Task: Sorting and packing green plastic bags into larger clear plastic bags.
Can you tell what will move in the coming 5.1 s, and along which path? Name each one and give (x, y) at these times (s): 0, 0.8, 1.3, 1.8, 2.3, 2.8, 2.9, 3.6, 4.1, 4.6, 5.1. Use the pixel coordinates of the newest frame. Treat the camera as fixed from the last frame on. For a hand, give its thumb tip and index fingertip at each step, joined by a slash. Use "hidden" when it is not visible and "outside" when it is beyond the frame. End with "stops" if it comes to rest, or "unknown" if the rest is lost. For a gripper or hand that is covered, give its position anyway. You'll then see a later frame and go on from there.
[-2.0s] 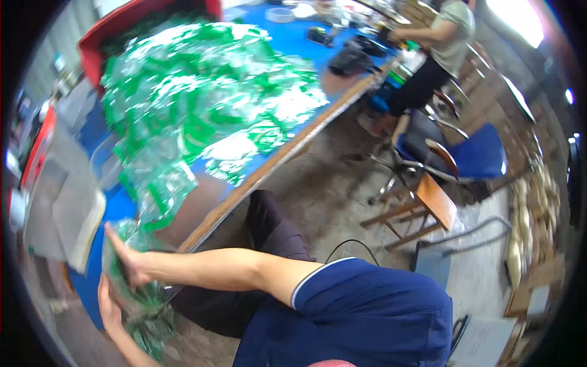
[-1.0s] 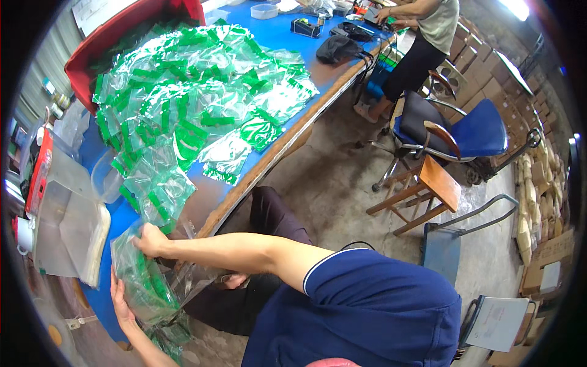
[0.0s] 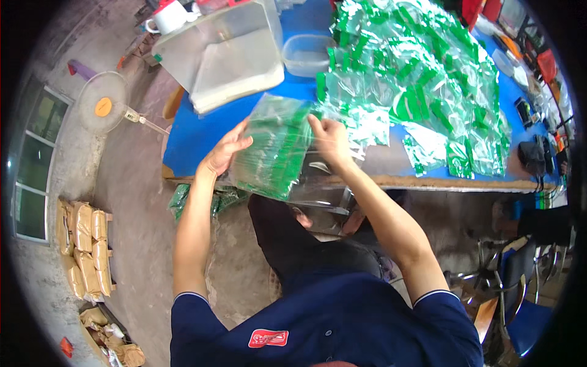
large clear plastic bag of green packets: (272, 150) (270, 150) (273, 150) (271, 150) (269, 149) (261, 147) (262, 147) (263, 146) (259, 147) (273, 149) (234, 148)
left hand: (252, 138)/(251, 111) (258, 142)/(252, 115) (261, 139)/(256, 114) (259, 138)/(255, 115) (261, 126)/(260, 108) (255, 133)/(238, 113) (252, 144)/(237, 122) (261, 126)/(261, 107) (257, 130)/(257, 102) (300, 152)/(290, 114) (233, 163)/(243, 126)
right hand: (302, 113)/(310, 133) (304, 119)/(304, 118) (295, 133)/(303, 123) (293, 134)/(292, 128) (297, 121)/(303, 126) (283, 159)/(285, 174) (276, 166)/(278, 175) (290, 158)/(303, 132) (277, 158)/(283, 150) (323, 218)/(324, 210) (357, 147)/(364, 105)

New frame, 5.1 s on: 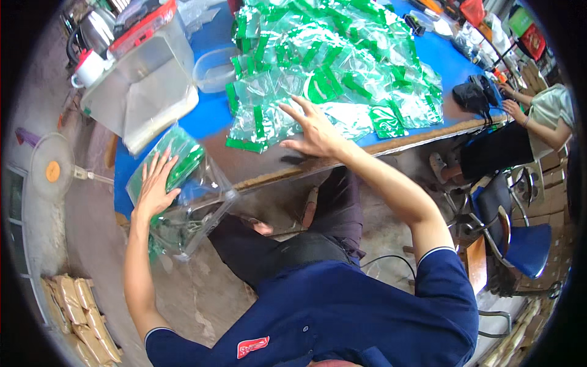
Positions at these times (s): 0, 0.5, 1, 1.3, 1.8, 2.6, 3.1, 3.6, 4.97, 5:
large clear plastic bag of green packets: (176, 179) (156, 173) stops
stack of small green-topped plastic bags: hidden hidden (245, 191) (239, 197) (234, 194) (246, 192) (245, 204) (259, 185) (261, 192) (259, 191)
left hand: (178, 193)/(176, 156) (280, 216)/(280, 206) (253, 196)/(253, 190) (252, 200)/(250, 193) (243, 201)/(239, 193) (253, 201)/(255, 194) (256, 218)/(257, 200) (266, 197)/(265, 188) (263, 209)/(265, 197) (263, 209)/(263, 196)
right hand: (281, 145)/(277, 105) (253, 114)/(269, 86) (266, 177)/(259, 158) (258, 181)/(250, 172) (240, 146)/(238, 141) (272, 175)/(267, 156) (274, 172)/(274, 169) (294, 181)/(287, 164) (291, 169)/(301, 145) (282, 167)/(290, 144)

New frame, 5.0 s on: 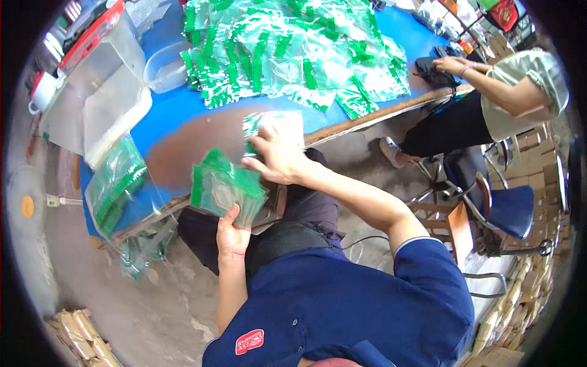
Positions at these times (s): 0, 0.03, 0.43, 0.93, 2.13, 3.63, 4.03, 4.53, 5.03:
stack of small green-topped plastic bags: (227, 188) (225, 187) (219, 183) (216, 190) (206, 204) (205, 199) (212, 190) (215, 195) (200, 202)
left hand: (232, 205)/(233, 192) (232, 205)/(231, 191) (231, 198)/(227, 187) (223, 209)/(221, 195) (218, 223)/(218, 202) (211, 218)/(215, 202) (220, 210)/(222, 193) (212, 218)/(222, 200) (207, 225)/(209, 202)
right hand: (255, 160)/(262, 133) (245, 158)/(250, 134) (253, 162)/(242, 152) (241, 95)/(256, 66) (247, 169)/(236, 145) (236, 135)/(233, 109) (250, 151)/(244, 132) (283, 91)/(283, 60) (230, 128)/(230, 101)

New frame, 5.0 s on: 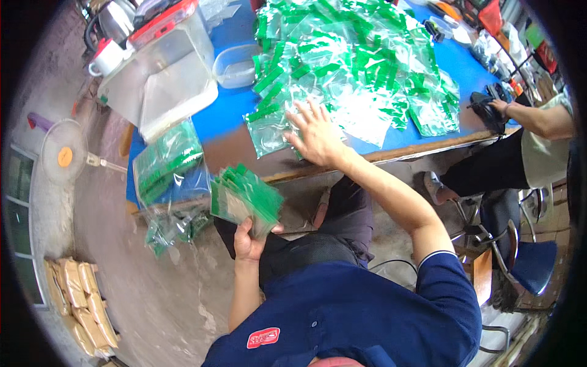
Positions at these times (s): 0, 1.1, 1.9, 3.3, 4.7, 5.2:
stack of small green-topped plastic bags: (246, 199) (253, 192) (257, 190) (249, 198) (258, 141) (241, 213)
left hand: (248, 221)/(255, 201) (251, 211)/(263, 198) (254, 215)/(267, 200) (257, 214)/(262, 201) (270, 167)/(260, 145) (240, 197)/(247, 171)
right hand: (288, 137)/(291, 112) (294, 191)/(281, 164) (303, 190)/(292, 163) (259, 203)/(263, 153) (270, 175)/(270, 136) (278, 192)/(242, 219)

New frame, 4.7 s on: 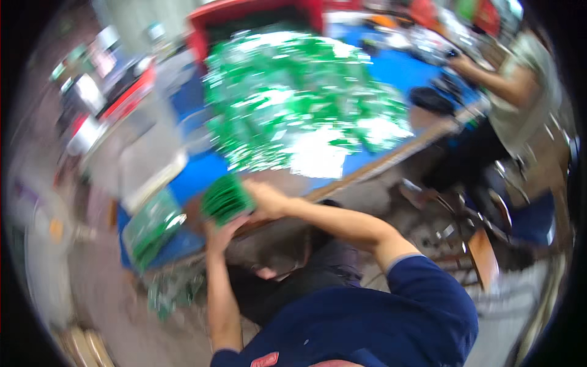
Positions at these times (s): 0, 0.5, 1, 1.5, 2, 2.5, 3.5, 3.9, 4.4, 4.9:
large clear plastic bag of green packets: (154, 229) (154, 229) (154, 229) (160, 237) (165, 231) (163, 231) (174, 229) (184, 230) (180, 231) (186, 234)
stack of small green-topped plastic bags: (227, 199) (225, 265) (261, 274) (241, 188) (230, 226) (220, 228) (233, 215) (206, 224) (181, 209) (190, 225)
left hand: (243, 220)/(230, 202) (221, 251)/(223, 228) (252, 279)/(216, 255) (167, 270)/(162, 265) (189, 226)/(186, 226) (188, 231)/(184, 231) (179, 225)/(176, 225) (180, 226)/(177, 226) (178, 205)/(166, 200) (152, 232)/(156, 219)
right hand: (244, 227)/(236, 192) (251, 239)/(226, 269) (272, 276)/(258, 236) (253, 201)/(257, 164) (231, 215)/(224, 205) (214, 222)/(215, 225) (219, 219)/(224, 215) (197, 221)/(212, 208) (172, 207)/(176, 210) (180, 200)/(201, 184)

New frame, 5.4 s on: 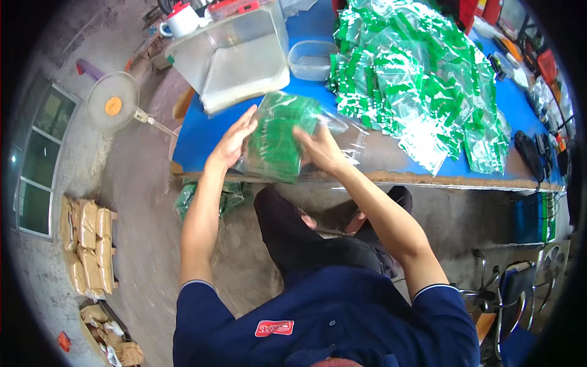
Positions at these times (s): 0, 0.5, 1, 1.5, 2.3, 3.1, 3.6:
left hand: (257, 121)/(258, 109) (275, 131)/(276, 107) (259, 152)/(257, 131) (257, 206)/(245, 198) (236, 170)/(222, 157) (248, 191)/(251, 183) (226, 152)/(228, 148)
right hand: (294, 136)/(317, 116) (291, 140)/(293, 143) (280, 189)/(275, 179) (263, 185)/(256, 173) (263, 219)/(265, 214) (396, 169)/(395, 162) (343, 104)/(344, 101)

